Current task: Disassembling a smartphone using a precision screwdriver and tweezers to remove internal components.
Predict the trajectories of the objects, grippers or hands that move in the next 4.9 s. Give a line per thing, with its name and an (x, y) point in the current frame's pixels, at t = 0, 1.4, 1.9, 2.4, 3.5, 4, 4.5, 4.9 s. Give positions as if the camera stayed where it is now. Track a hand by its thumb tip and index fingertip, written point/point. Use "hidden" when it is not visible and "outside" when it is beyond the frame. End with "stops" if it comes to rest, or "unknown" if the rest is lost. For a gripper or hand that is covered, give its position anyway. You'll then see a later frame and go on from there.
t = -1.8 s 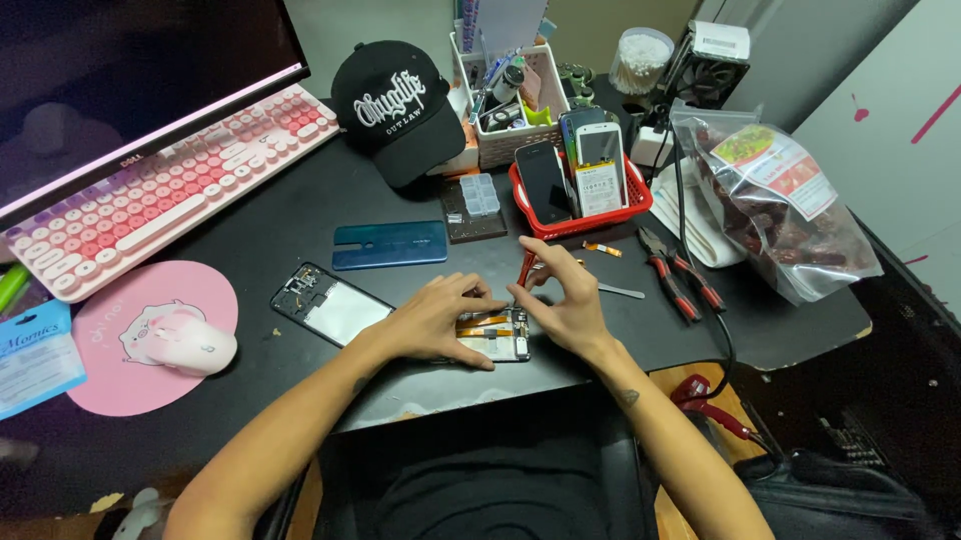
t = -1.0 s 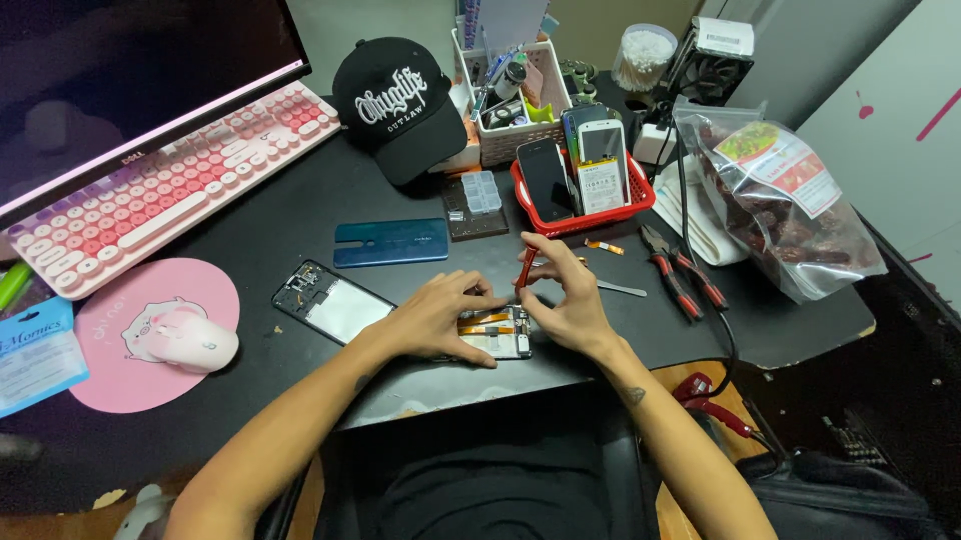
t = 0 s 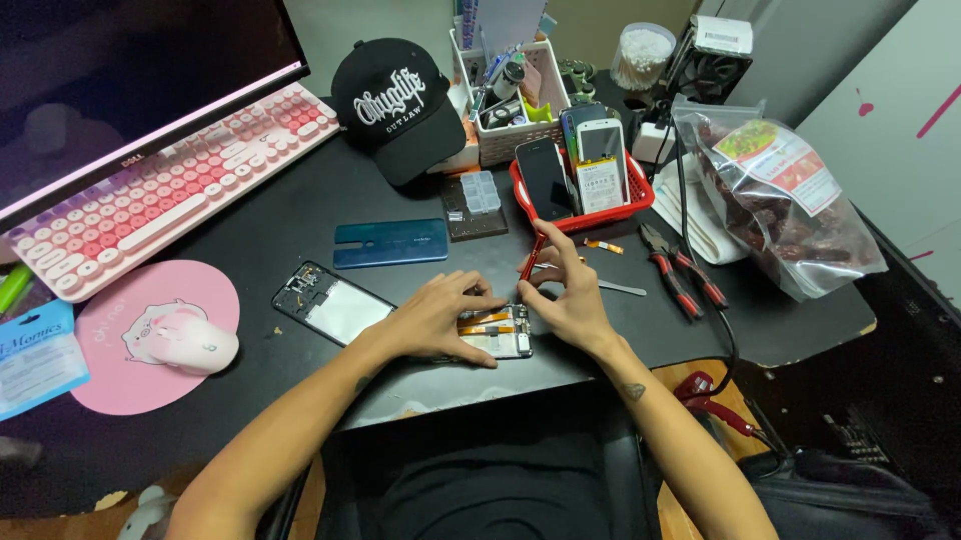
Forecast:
red precision screwdriver: (530, 262) (533, 266) (521, 313) (515, 310) (525, 318) (521, 325) (515, 327) (523, 319)
left hand: (495, 371)/(502, 306) (497, 367)/(517, 319) (497, 367)/(509, 329) (497, 366)/(507, 330) (470, 360)/(510, 345) stops
right hand: (522, 284)/(538, 219) (540, 270)/(520, 238) (534, 314)/(521, 305) (536, 307)/(528, 304) (534, 328)/(537, 321) (532, 335)/(537, 332) (544, 334)/(536, 331) (534, 327)/(537, 322)

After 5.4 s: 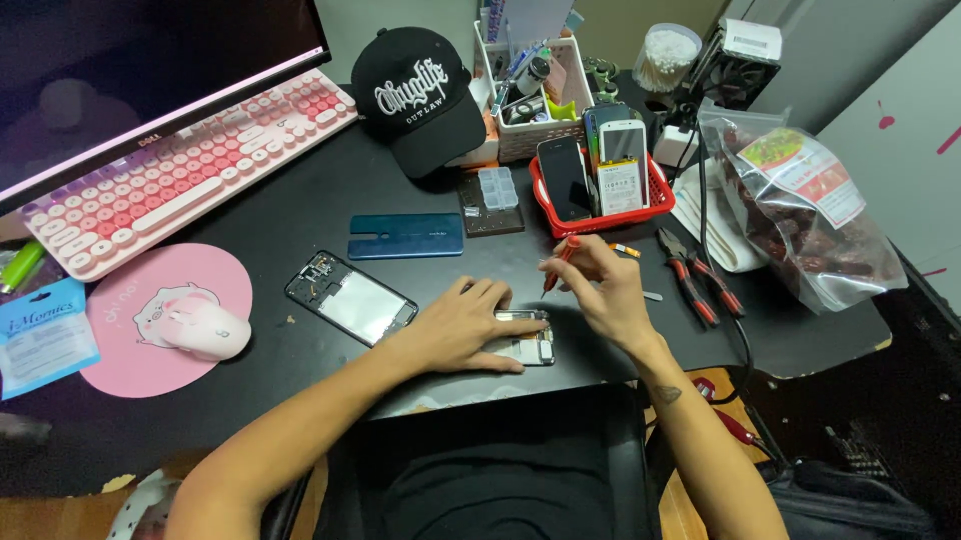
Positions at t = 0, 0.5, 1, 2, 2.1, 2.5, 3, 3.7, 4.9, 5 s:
right hand: (546, 264)/(549, 251) (554, 259)/(559, 252) (555, 260)/(557, 257) (538, 274)/(539, 259) (547, 274)/(551, 216) (526, 277)/(534, 233) (532, 282)/(540, 227) (535, 279)/(551, 225) (541, 286)/(549, 222) (538, 286)/(552, 222)

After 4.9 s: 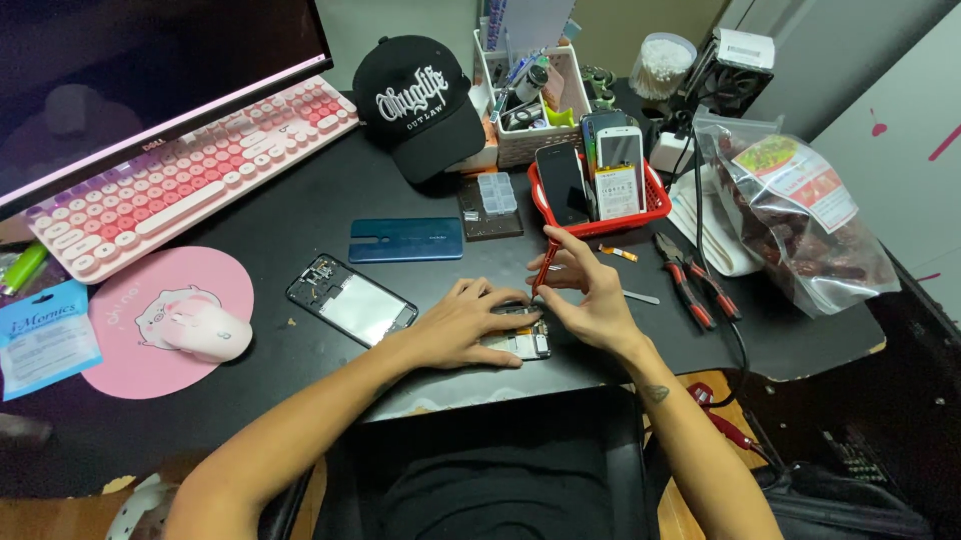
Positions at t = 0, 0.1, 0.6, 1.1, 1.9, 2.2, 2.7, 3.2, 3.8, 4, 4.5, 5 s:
red precision screwdriver: (544, 268) (546, 269) (566, 258) (541, 311) (531, 319) (532, 319) (534, 321) (532, 322) (533, 322) (531, 322) (537, 314) (505, 242)
left hand: (522, 367)/(538, 321) (523, 367)/(537, 323) (521, 367)/(535, 323) (517, 371)/(533, 331) (500, 366)/(526, 338) (497, 367)/(526, 337) (497, 365)/(526, 337) (496, 366)/(525, 338) (497, 366)/(524, 340) (497, 367)/(523, 339) (498, 367)/(528, 337) (508, 368)/(534, 334)
right hand: (540, 289)/(547, 225) (537, 289)/(550, 226) (560, 274)/(572, 215) (545, 315)/(545, 311) (551, 318)/(545, 315) (553, 321)/(546, 317) (548, 321)/(548, 317) (553, 322)/(550, 321) (552, 323)/(551, 322) (550, 325)/(548, 322) (561, 318)/(553, 315) (512, 251)/(506, 243)

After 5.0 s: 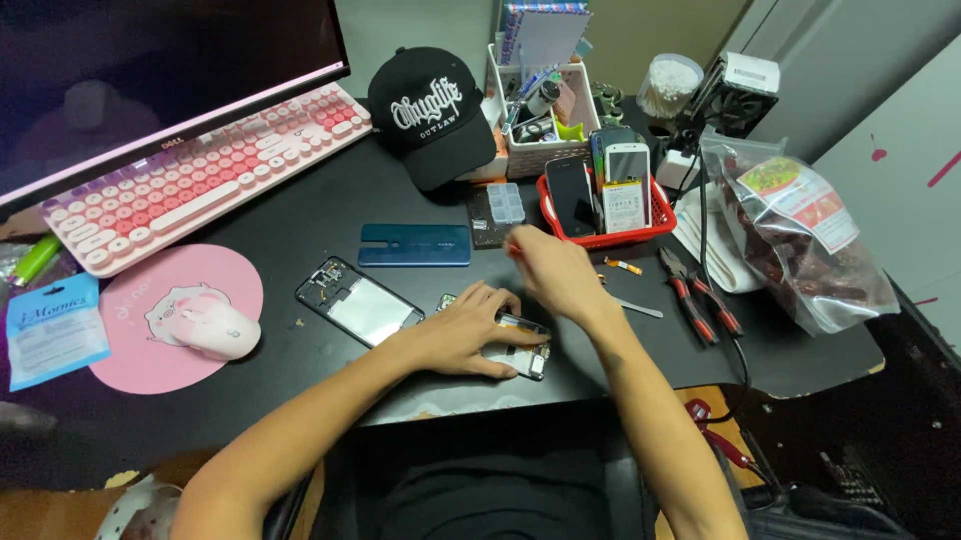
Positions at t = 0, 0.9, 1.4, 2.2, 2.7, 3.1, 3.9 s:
red precision screwdriver: (514, 251) (487, 220) (489, 223) (572, 291) (563, 303) stops
left hand: (513, 375)/(540, 342) (514, 376)/(534, 344) (514, 376)/(537, 341) (518, 355)/(526, 312) stops
right hand: (520, 260)/(515, 252) (489, 227)/(493, 230) (493, 228)/(495, 232) (574, 278)/(589, 255) (563, 287)/(580, 270) (561, 288)/(579, 272) (555, 291)/(568, 275)

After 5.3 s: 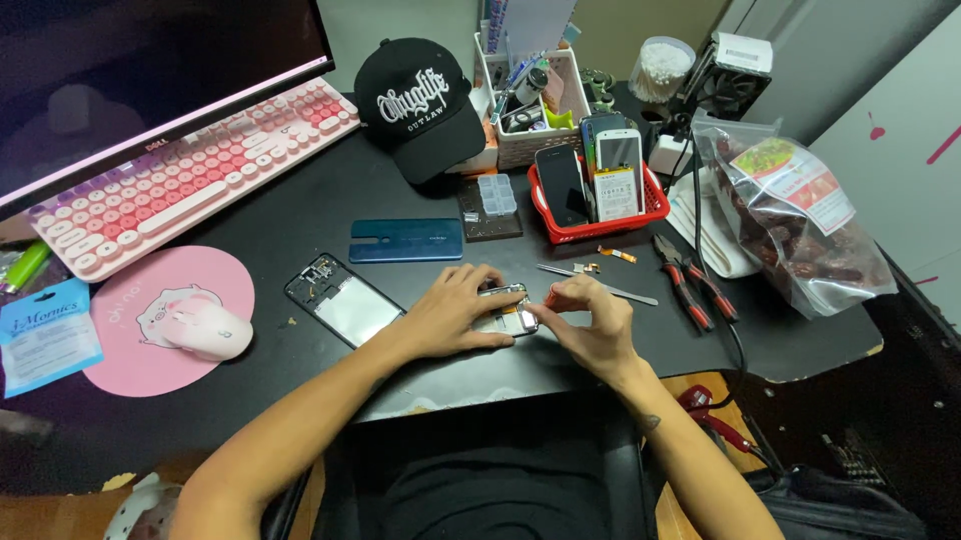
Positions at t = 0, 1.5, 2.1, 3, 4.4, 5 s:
red precision screwdriver: (548, 303) (557, 297) (553, 300) (556, 315) (574, 327) (573, 328)
left hand: (512, 345)/(517, 300) (510, 344)/(517, 303) (512, 343)/(517, 300) (510, 344)/(517, 303) (514, 347)/(533, 318) (514, 347)/(531, 318)
right hand: (533, 303)/(555, 289) (539, 305)/(543, 267) (542, 297)/(542, 253) (550, 297)/(543, 282) (555, 330)/(535, 301) (547, 337)/(541, 292)

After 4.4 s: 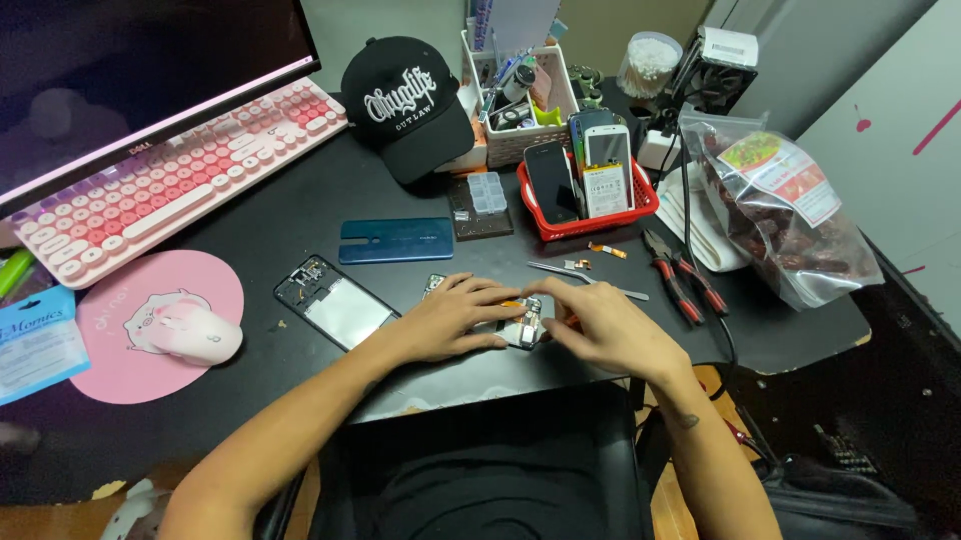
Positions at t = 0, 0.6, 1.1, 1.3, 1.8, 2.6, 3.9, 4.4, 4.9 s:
red precision screwdriver: (566, 324) (566, 325) (560, 327) (566, 327) (562, 328) (564, 326) (572, 317) (576, 309) (564, 304)
left hand: (507, 345)/(526, 316) (507, 345)/(524, 316) (508, 345)/(527, 315) (507, 344)/(525, 315) (508, 343)/(525, 315) (508, 344)/(525, 315) (505, 336)/(521, 303) (504, 334)/(514, 291) (513, 327)/(522, 284)
right hand: (547, 328)/(527, 299) (539, 335)/(533, 290) (543, 317)/(529, 283) (548, 337)/(526, 294) (543, 340)/(528, 290) (545, 333)/(527, 278) (554, 327)/(537, 295) (554, 311)/(542, 285) (548, 302)/(533, 271)

